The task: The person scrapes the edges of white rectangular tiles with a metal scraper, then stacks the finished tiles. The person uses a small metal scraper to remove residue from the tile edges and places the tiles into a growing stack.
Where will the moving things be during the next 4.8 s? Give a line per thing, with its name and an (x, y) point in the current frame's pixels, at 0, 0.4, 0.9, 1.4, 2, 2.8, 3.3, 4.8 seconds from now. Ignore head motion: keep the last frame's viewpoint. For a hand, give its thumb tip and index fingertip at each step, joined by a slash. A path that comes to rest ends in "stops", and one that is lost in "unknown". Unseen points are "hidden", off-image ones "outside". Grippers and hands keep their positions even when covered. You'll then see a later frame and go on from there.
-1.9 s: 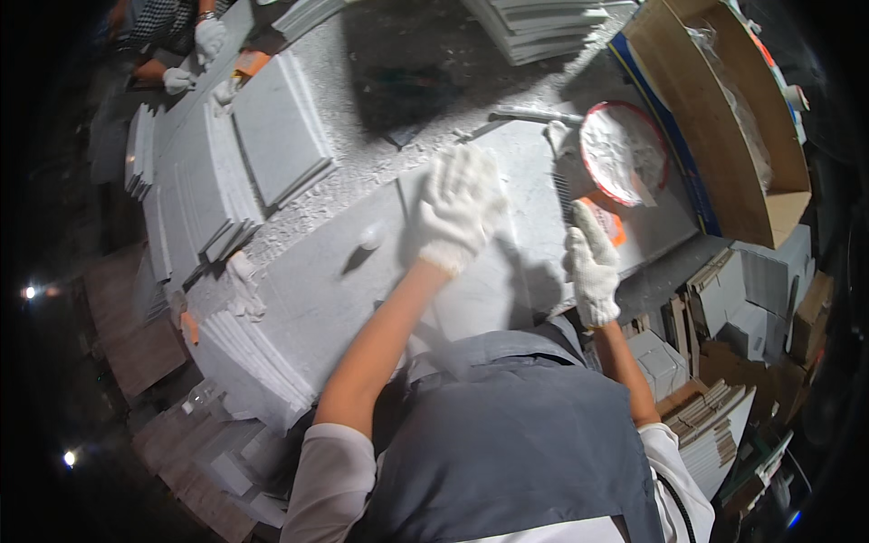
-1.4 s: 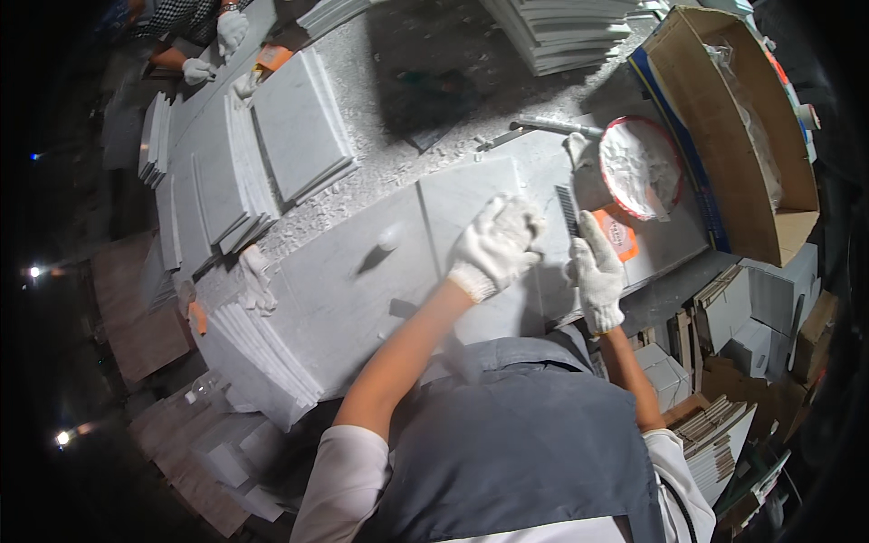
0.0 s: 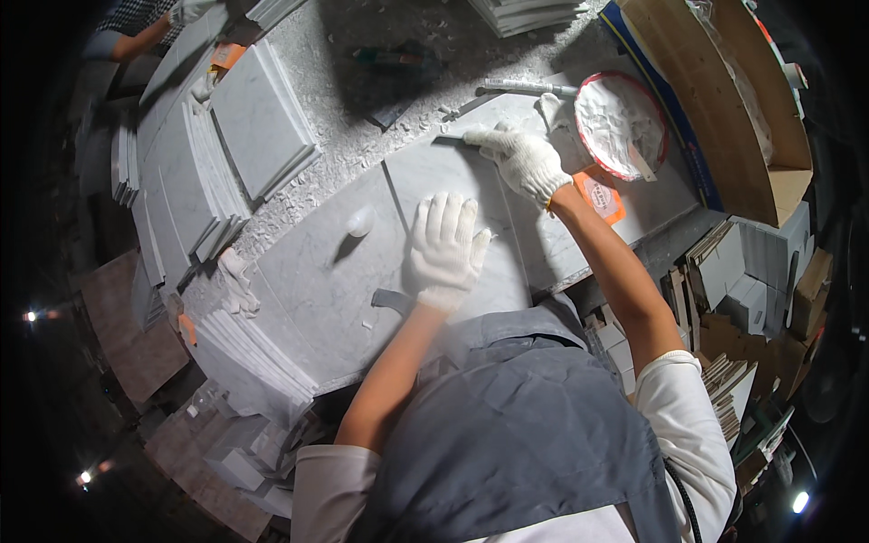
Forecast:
metal scraper blade: (455, 140) (461, 171) (491, 209) (492, 210) (487, 202) (499, 208) (496, 207) (485, 206)
metal scraper blade: (642, 164) (642, 164) (642, 164) (642, 164) (550, 186) (496, 217) (487, 223) (532, 203)
left hand: (485, 233)/(470, 204) (483, 235)/(469, 207) (496, 240)/(500, 236) (493, 238)/(493, 233) (486, 230)/(480, 225) (490, 235)/(485, 230) (484, 236)/(482, 230) (479, 234)/(478, 213)
right hand: (485, 147)/(469, 136) (495, 175)/(477, 161) (511, 249)/(507, 225) (643, 178)/(659, 164) (576, 213)/(573, 197) (515, 236)/(502, 217) (513, 244)/(506, 222) (538, 231)/(542, 201)

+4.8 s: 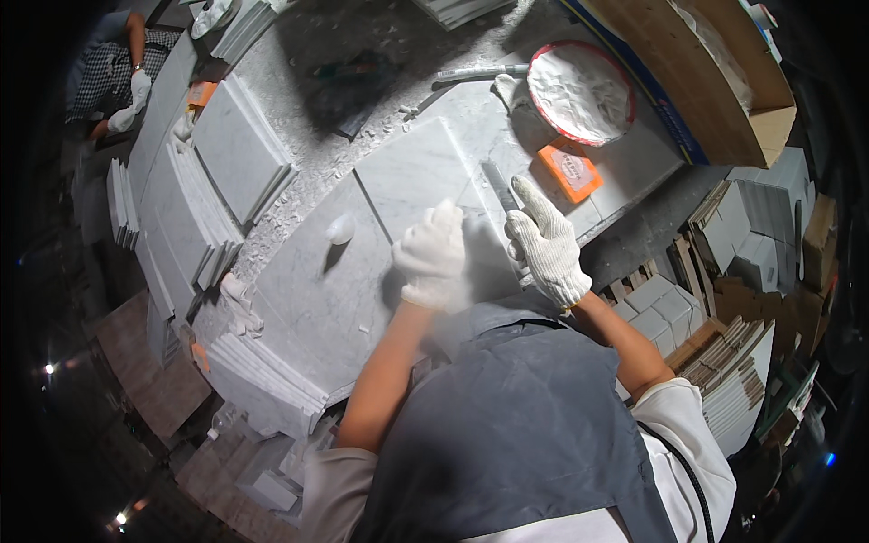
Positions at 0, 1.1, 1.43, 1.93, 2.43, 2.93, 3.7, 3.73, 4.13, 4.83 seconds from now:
metal scraper blade: (458, 197) (463, 200) (470, 202) (474, 201) (480, 234) (481, 233) (484, 230) (483, 230) (480, 230) (465, 198)
metal scraper blade: (498, 185) (613, 129) stops
small white sanding pad: (506, 90) (506, 90) (506, 90) (509, 52) (439, 151) (432, 149) (406, 141) (405, 139) (461, 95) (509, 117)
left hand: (456, 225)/(451, 205) (450, 231)/(446, 221) (454, 230)/(446, 215) (462, 231)/(453, 221) (466, 255)/(461, 243) (467, 254)/(461, 248) (470, 251)/(465, 245) (469, 251)/(465, 245) (469, 249)/(463, 242) (450, 229)/(457, 227)
right hand: (511, 213)/(514, 183) (628, 127)/(640, 106) (542, 129)/(534, 111) (519, 77)/(516, 68) (459, 171)/(455, 156) (448, 166)/(444, 151) (436, 157)/(429, 144) (433, 148)/(425, 137) (473, 108)/(463, 91) (510, 133)/(504, 113)

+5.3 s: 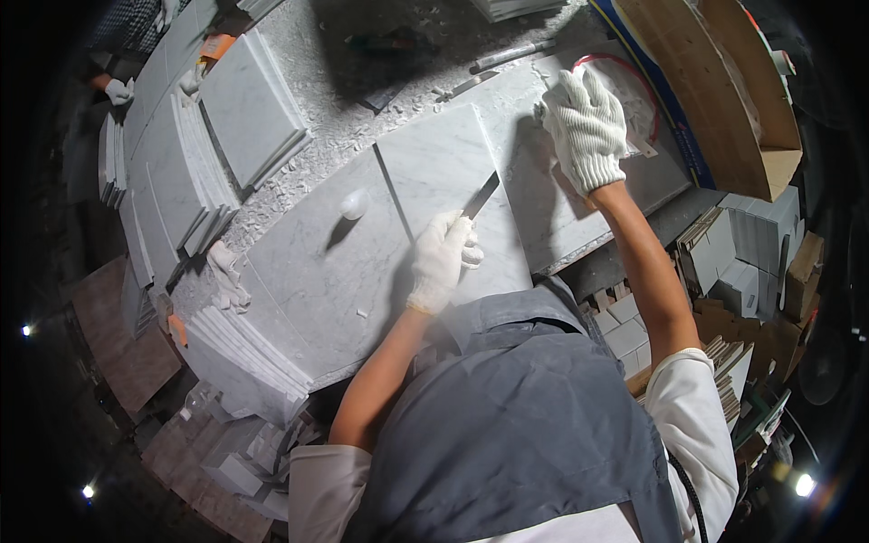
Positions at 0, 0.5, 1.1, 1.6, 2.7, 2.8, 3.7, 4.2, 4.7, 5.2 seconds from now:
metal scraper blade: (482, 195) (482, 196) (491, 225) (494, 227) (496, 224) (496, 224) (538, 185) (642, 144) (651, 118) (657, 130)
small white sanding pad: (549, 103) (528, 95) (466, 135) (453, 131) (513, 99) (518, 89) (491, 104) stops
left hand: (463, 220)/(467, 218) (464, 220)/(467, 219) (467, 247)/(467, 241) (475, 249)/(476, 248) (474, 246)/(476, 244) (474, 246)/(475, 243) (509, 223)/(514, 219) (549, 274)/(540, 258) (509, 285)/(514, 257) (432, 310)/(431, 300)
right hand: (547, 120)/(550, 101) (526, 105)/(524, 92) (478, 153)/(473, 140) (461, 147)/(456, 137) (522, 120)/(508, 104) (523, 108)/(510, 86) (524, 207)/(511, 213) (659, 154)/(664, 125) (664, 122)/(662, 109) (611, 228)/(604, 211)

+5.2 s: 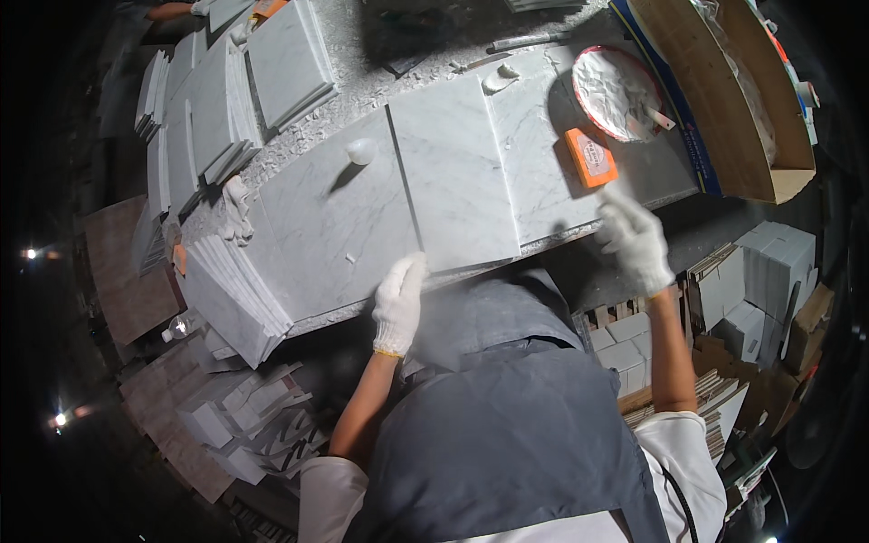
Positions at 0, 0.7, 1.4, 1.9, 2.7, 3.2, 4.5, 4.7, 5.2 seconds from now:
white marble tile: (455, 176) (454, 172) (462, 176) (449, 187) (330, 212) (413, 208) (428, 204) stops
left hand: (418, 267)/(420, 260) (429, 263)/(418, 249) (446, 223)/(438, 222) (430, 274)/(426, 260) (345, 321)/(345, 299) (382, 302)/(383, 283) (378, 244)/(373, 244) (379, 242)/(362, 253) (320, 218)/(306, 219)
right hand: (606, 211)/(602, 197) (510, 258)/(522, 235) (526, 235)/(525, 236) (430, 179)/(411, 128) (330, 141)/(346, 84) (485, 116)/(483, 117) (600, 198)/(606, 187) (604, 196)/(613, 184) (641, 156)/(665, 142)

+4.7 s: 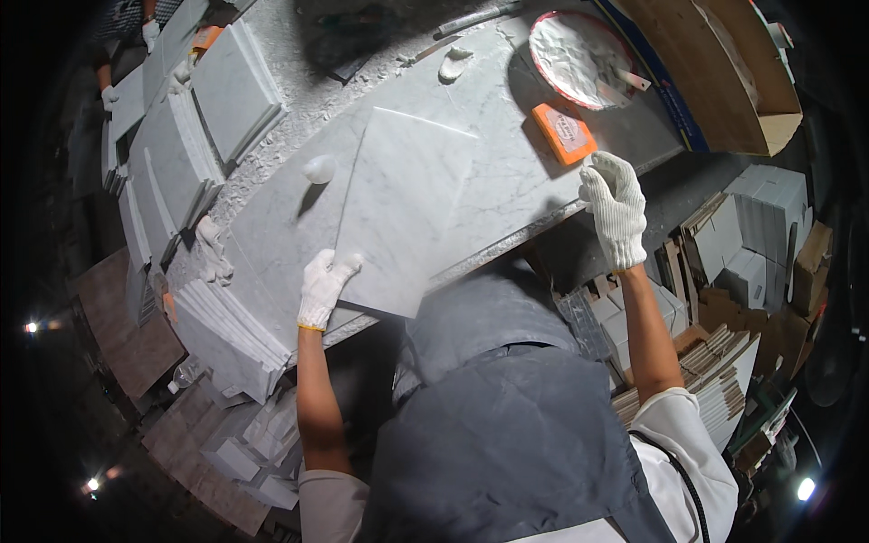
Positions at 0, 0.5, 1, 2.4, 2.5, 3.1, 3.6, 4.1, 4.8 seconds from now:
metal scraper blade: (612, 94) (612, 94) (620, 84) (572, 83) (572, 83) (493, 164) (472, 157) (496, 171) (448, 147)
small translucent glue bottle: (318, 170) (318, 170) (318, 170) (318, 170) (318, 170) (318, 170) (318, 170) (318, 170) (346, 206)
left hand: (358, 258)/(343, 271) (292, 247)/(279, 250) (414, 250)/(404, 249) (421, 244)/(414, 244) (421, 243)/(414, 243) (422, 240)/(416, 238) (426, 242)/(418, 236) (342, 174)/(295, 176) (366, 196)/(340, 191)
right hand: (584, 172)/(592, 157) (619, 123)/(642, 103) (629, 98)/(632, 87) (594, 95)/(591, 90) (594, 95)/(591, 91) (521, 173)/(519, 165) (495, 172)/(501, 155) (512, 191)/(506, 185) (473, 150)/(480, 147)

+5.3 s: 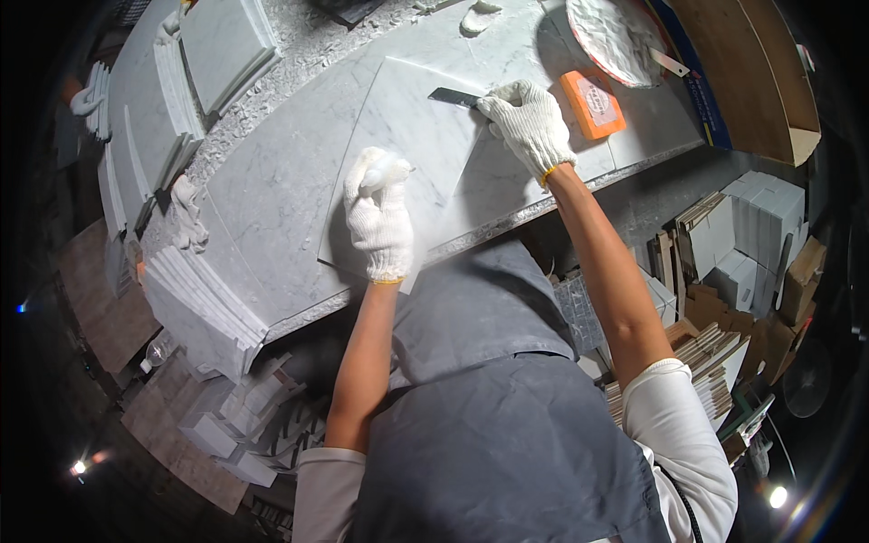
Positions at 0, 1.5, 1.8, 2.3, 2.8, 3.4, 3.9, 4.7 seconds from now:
metal scraper blade: (456, 98) (504, 86) (503, 86) (501, 86) (502, 87) (513, 89) (508, 129) (459, 176)
small translucent glue bottle: (384, 171) (423, 123) (425, 122) (426, 122) (425, 120) (297, 136) (305, 138) (305, 138)
left hand: (401, 170)/(374, 155) (410, 139)/(405, 109) (410, 134)/(406, 111) (412, 134)/(407, 112) (413, 132)/(407, 112) (315, 131)/(289, 133) (317, 158)/(271, 156) (474, 200)/(465, 198)
right hand: (480, 104)/(495, 110) (535, 102)/(529, 96) (536, 102)/(531, 94) (534, 101)/(527, 95) (535, 102)/(527, 96) (541, 101)/(530, 94) (529, 159)/(522, 145) (490, 206)/(484, 187)

